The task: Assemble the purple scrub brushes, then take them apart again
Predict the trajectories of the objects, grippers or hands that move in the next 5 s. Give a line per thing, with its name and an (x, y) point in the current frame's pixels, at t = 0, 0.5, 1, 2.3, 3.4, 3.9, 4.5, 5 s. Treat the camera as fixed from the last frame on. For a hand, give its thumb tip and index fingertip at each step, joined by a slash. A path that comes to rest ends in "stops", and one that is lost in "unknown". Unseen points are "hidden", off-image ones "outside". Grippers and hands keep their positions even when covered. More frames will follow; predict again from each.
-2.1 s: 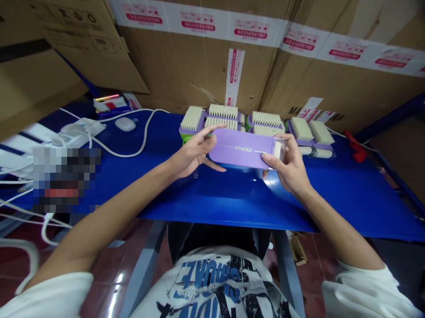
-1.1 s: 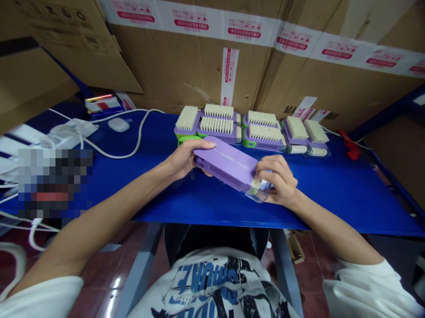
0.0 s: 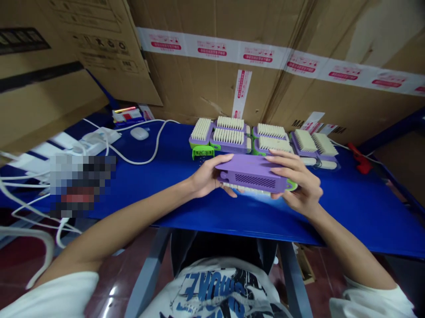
purple scrub brush body: (252, 173) (244, 179) (242, 180) hidden (182, 125) (182, 126) hidden hidden
purple scrub brush body: (201, 133) (201, 133) (201, 133) (201, 133) (200, 133) (202, 129) (192, 109) (217, 133)
green end cap with spring: (201, 147) (201, 147) (201, 147) (201, 147) (198, 144) (199, 140) (189, 137) (256, 144)
clear plastic cover: hidden hidden hidden hidden hidden hidden (172, 83) (180, 123)
white roller with green ends: (292, 183) (251, 156) (251, 161) (245, 166) hidden hidden (249, 169) (249, 169)
left hand: (237, 153)/(243, 169) (246, 181)/(242, 163) (241, 176)/(238, 163) unknown
right hand: (269, 194)/(270, 169) (238, 168)/(234, 152) (234, 168)/(231, 160) (251, 170)/(240, 161) (190, 121)/(202, 111) (193, 118)/(204, 110) (195, 114)/(215, 87) (224, 159)/(240, 126)

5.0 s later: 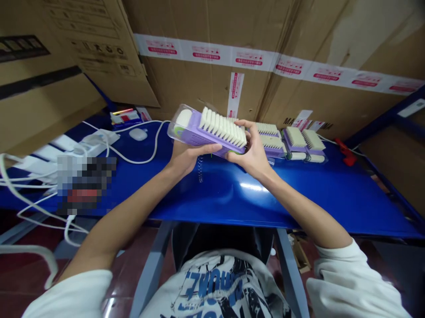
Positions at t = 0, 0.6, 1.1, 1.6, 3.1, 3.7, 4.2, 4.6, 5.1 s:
purple scrub brush body: (214, 132) (185, 117) (171, 110) (178, 111) (222, 157) (223, 160) (225, 160) (225, 161) (232, 190)
green end cap with spring: (248, 140) (251, 138) (231, 149) (219, 151) hidden hidden hidden hidden (214, 149)
clear plastic cover: (179, 123) (147, 118) (136, 116) (142, 114) (278, 168) (266, 176) (278, 175) (269, 165) (267, 166)
white roller with green ends: (183, 121) (150, 118) (141, 116) (147, 114) (231, 139) (234, 146) (236, 146) (236, 147) (245, 165)
left hand: (222, 147)/(210, 125) (189, 116)/(183, 111) (168, 105)/(169, 109) (176, 109)/(175, 110) (232, 174)/(229, 127) (234, 177)/(232, 132) (234, 176)/(232, 134) (235, 177)/(232, 135) (236, 201)/(246, 170)
right hand: (220, 155)/(235, 125) (252, 139)/(250, 127) (230, 161)/(225, 148) (223, 157)/(215, 152) (282, 175)/(269, 159) (264, 187)/(255, 162) (273, 188)/(268, 153) (259, 176)/(260, 156) (245, 182)/(228, 164)

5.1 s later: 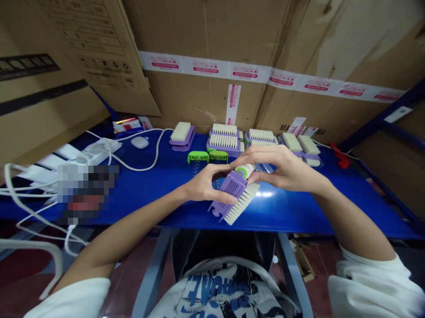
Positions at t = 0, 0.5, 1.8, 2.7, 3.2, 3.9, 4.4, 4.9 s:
purple scrub brush body: (233, 194) (236, 182) (237, 185) (237, 177) (229, 166) (216, 139) (198, 127) (197, 133)
white roller with green ends: (245, 170) (251, 183) (245, 167) (236, 153) hidden hidden (254, 163) (254, 163)
left hand: (238, 205)/(246, 175) (243, 188)/(239, 177) (242, 199)/(231, 170) (237, 189)/(227, 155) (226, 162)/(219, 153) (196, 125)/(197, 130) (177, 132)/(173, 125) unknown
right hand: (246, 186)/(229, 169) (236, 161)/(238, 165) (245, 172)/(235, 162) (232, 154)/(223, 144) unknown

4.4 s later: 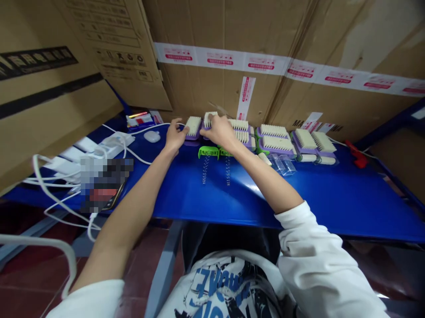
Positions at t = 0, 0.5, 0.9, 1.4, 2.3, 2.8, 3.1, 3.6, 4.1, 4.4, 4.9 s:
clear plastic cover: (288, 165) (288, 165) (288, 165) (291, 169) (285, 167) (269, 164) stops
white roller with green ends: (263, 160) (263, 160) (263, 160) (263, 160) (259, 162) (241, 114) (248, 124) (268, 148) (283, 166) stops
white roller with green ends: (267, 158) (267, 158) (267, 158) (267, 158) (263, 161) (252, 112) (260, 122) (295, 168) (294, 168) stops
right hand: (202, 132)/(207, 124) (197, 139)/(208, 128) (266, 132)/(264, 130) (283, 174)/(273, 155) (278, 171)/(269, 159) (265, 170)/(256, 157) (280, 149)/(276, 135) (325, 129)/(309, 141) (291, 165)/(288, 155) (287, 173)/(279, 163) (287, 163)/(283, 152)

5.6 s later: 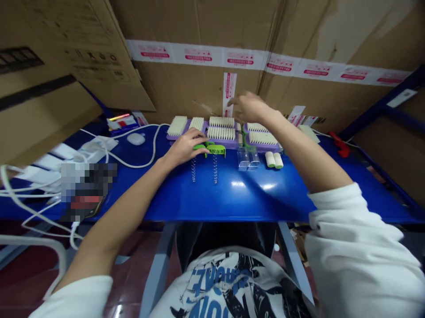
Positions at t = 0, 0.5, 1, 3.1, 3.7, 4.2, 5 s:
purple scrub brush body: (222, 122) (221, 122) hidden (255, 149) (248, 155) (257, 146) (223, 144)
green end cap with spring: hidden hidden hidden (160, 175) (173, 149) (177, 148) (181, 148)
clear plastic cover: hidden hidden hidden (265, 175) (260, 178) (263, 173) (254, 157)
left hand: (207, 147)/(207, 140) (190, 135)/(173, 119) (192, 140)/(173, 121) (175, 136)/(173, 137) (183, 143)/(168, 149) (190, 147)/(181, 147) (213, 151)/(204, 128)
right hand: (236, 116)/(229, 108) (213, 130)/(213, 116) unknown

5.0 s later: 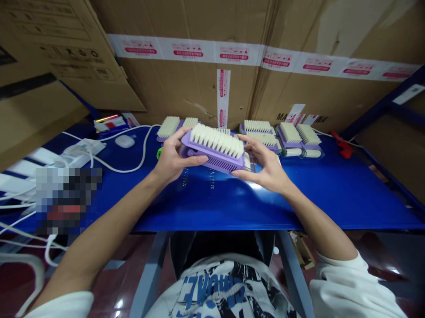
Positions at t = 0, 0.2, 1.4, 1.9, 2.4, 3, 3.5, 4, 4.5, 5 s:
purple scrub brush body: (214, 148) (130, 95) (178, 123) (155, 124) (169, 123) (239, 159) (221, 195) (214, 193) (218, 193) (225, 185)
clear plastic cover: (248, 162) (305, 129) (234, 161) hidden hidden hidden hidden hidden hidden hidden
white roller with green ends: (246, 161) (174, 96) (208, 131) (184, 133) (200, 132) (274, 150) (224, 174) (220, 174) (224, 169) (299, 159)
left hand: (202, 156)/(193, 130) (127, 102)/(134, 100) (170, 122)/(167, 120) (144, 116)/(149, 122) (161, 118)/(152, 114) (225, 175)/(225, 153) (230, 195)/(218, 193) (229, 197)/(212, 181) (227, 195)/(208, 155) (225, 184)/(225, 161)
right hand: (236, 171)/(241, 134) (290, 131)/(301, 118) (230, 167)/(225, 159) (221, 175)/(217, 158) (220, 169)/(218, 148) (268, 160)/(260, 143) (220, 186)/(216, 169) (210, 183)/(215, 169) (212, 179)/(213, 164) (285, 165)/(291, 145)

